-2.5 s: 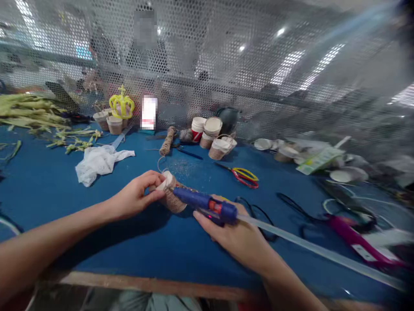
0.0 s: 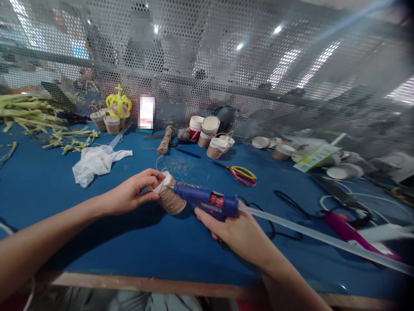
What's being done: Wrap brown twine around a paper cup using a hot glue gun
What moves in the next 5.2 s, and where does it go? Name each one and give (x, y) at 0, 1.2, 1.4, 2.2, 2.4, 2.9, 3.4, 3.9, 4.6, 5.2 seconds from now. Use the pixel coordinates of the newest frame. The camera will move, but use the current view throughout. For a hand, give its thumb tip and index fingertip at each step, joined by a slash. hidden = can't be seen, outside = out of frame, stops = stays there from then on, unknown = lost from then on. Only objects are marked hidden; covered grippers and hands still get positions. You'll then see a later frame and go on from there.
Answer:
blue hot glue gun: (208, 200) (210, 201) (210, 202) (210, 198) (211, 194) (210, 193) (209, 201) (204, 205) (209, 189) (208, 162)
right hand: (197, 209)/(208, 227) (199, 212)/(208, 228) (200, 214)/(202, 226) (200, 209)/(208, 227) (200, 206)/(215, 226) (201, 209)/(206, 222) (199, 215)/(208, 231) (195, 210)/(198, 216) (199, 198)/(215, 220) (202, 165)/(203, 174)

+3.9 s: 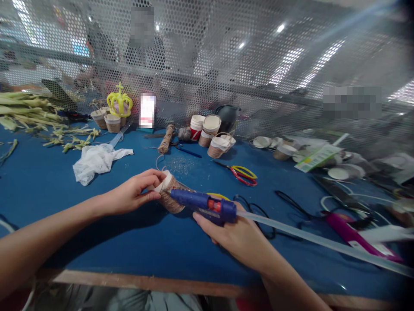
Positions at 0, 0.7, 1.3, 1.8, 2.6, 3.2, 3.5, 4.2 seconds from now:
twine-wrapped paper cup: (170, 194) (172, 195) (170, 198) (170, 198) (166, 213) (163, 217) stops
blue hot glue gun: (205, 205) (210, 189) (209, 162) (193, 165) (196, 168) stops
left hand: (160, 193)/(158, 197) (161, 195)/(159, 201) (159, 199)/(162, 201) (158, 198)/(159, 203) (157, 200)/(153, 203) stops
right hand: (196, 210)/(198, 216) (200, 197)/(216, 220) (203, 165)/(204, 173) (196, 160)/(195, 165) (175, 180)/(177, 188) (184, 197)/(189, 207) (185, 198)/(188, 208) (186, 201)/(188, 213)

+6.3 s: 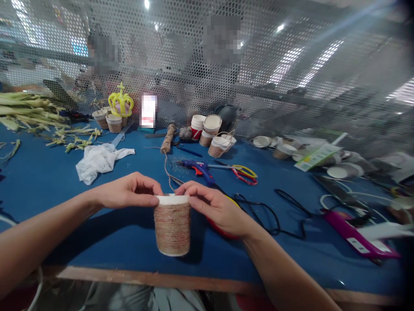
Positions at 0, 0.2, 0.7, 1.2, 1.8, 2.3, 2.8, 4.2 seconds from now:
twine-wrapped paper cup: (172, 225) (173, 225) (175, 227) (168, 218) (169, 207) (165, 210) (171, 193) (169, 187)
blue hot glue gun: (198, 168) (198, 168) (198, 168) (198, 168) (198, 168) (198, 168) (200, 169) (219, 174)
left hand: (161, 203)/(160, 209) (163, 206)/(160, 210) (160, 205)/(160, 211) (171, 214)/(168, 210) (168, 207)/(163, 205) (168, 205)/(165, 207) (166, 187)/(160, 193) (163, 187)/(159, 193)
right hand: (187, 198)/(184, 205) (186, 197)/(184, 204) (187, 197)/(185, 204) (177, 198)/(174, 205) (183, 193)/(176, 187) (173, 199)/(171, 198) (205, 165)/(205, 163) (207, 188)/(203, 184)

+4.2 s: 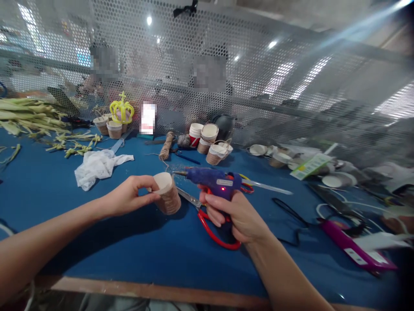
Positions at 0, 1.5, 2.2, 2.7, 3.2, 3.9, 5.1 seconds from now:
blue hot glue gun: (215, 182) (203, 201) (205, 199) (200, 202) (207, 197) (207, 195) (200, 205)
right hand: (203, 196)/(200, 192) (196, 209)/(190, 213) (198, 209)/(191, 209) (194, 207)/(190, 214) (210, 209)/(193, 205) (209, 207)/(195, 205) (202, 215)/(186, 212)

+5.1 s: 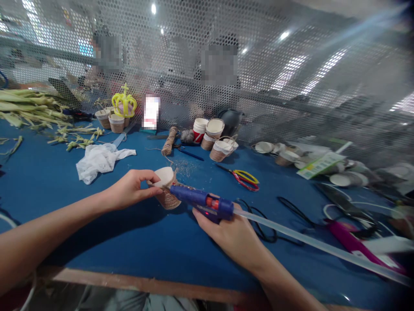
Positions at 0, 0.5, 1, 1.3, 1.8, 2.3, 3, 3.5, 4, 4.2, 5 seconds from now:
twine-wrapped paper cup: (166, 189) (167, 189) (167, 190) (168, 190) (168, 191) (166, 193) (167, 209) (166, 215) (164, 210) stops
blue hot glue gun: (204, 202) (206, 200) (212, 196) (213, 192) (217, 183) (210, 163) (202, 170) stops
left hand: (163, 189)/(160, 192) (163, 191)/(161, 191) (161, 192)/(160, 192) (161, 193)/(161, 193) (161, 192)/(160, 194) (160, 191)/(155, 195) (161, 202)/(156, 201) stops
right hand: (206, 212)/(190, 209) (207, 212)/(191, 208) (213, 209)/(196, 205) (214, 205)/(198, 201) (205, 190)/(207, 205) (206, 166)/(205, 171) (181, 183)/(175, 177) (183, 191)/(175, 181) (184, 197)/(182, 195) (182, 196)/(183, 201) (184, 194)/(186, 203)

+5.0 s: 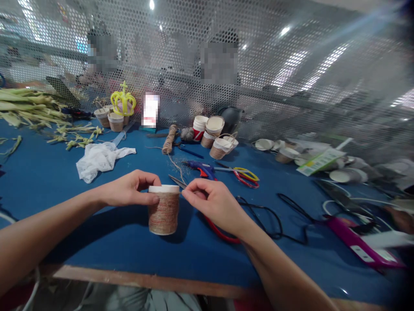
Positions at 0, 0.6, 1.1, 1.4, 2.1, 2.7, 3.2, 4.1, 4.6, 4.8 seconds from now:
twine-wrapped paper cup: (164, 210) (164, 213) (163, 215) (166, 211) (165, 207) (163, 208) (168, 198) (168, 185) stops
blue hot glue gun: (203, 169) (203, 169) (203, 169) (203, 169) (203, 169) (203, 169) (203, 169) (214, 181) (206, 189) (203, 190)
left hand: (162, 200)/(156, 199) (160, 202)/(156, 201) (158, 204)/(156, 203) (156, 204)/(162, 202) (168, 203)/(164, 203) (164, 202)/(159, 205) (166, 195)/(158, 202) (162, 184)/(157, 189) stops
right hand: (184, 191)/(186, 201) (181, 193)/(186, 196) (180, 197)/(179, 199) (178, 197)/(177, 201) (176, 193)/(169, 190) (173, 193)/(167, 186) (207, 173)/(211, 177) (198, 190)/(198, 199) (196, 197)/(193, 205) (195, 196)/(193, 202)

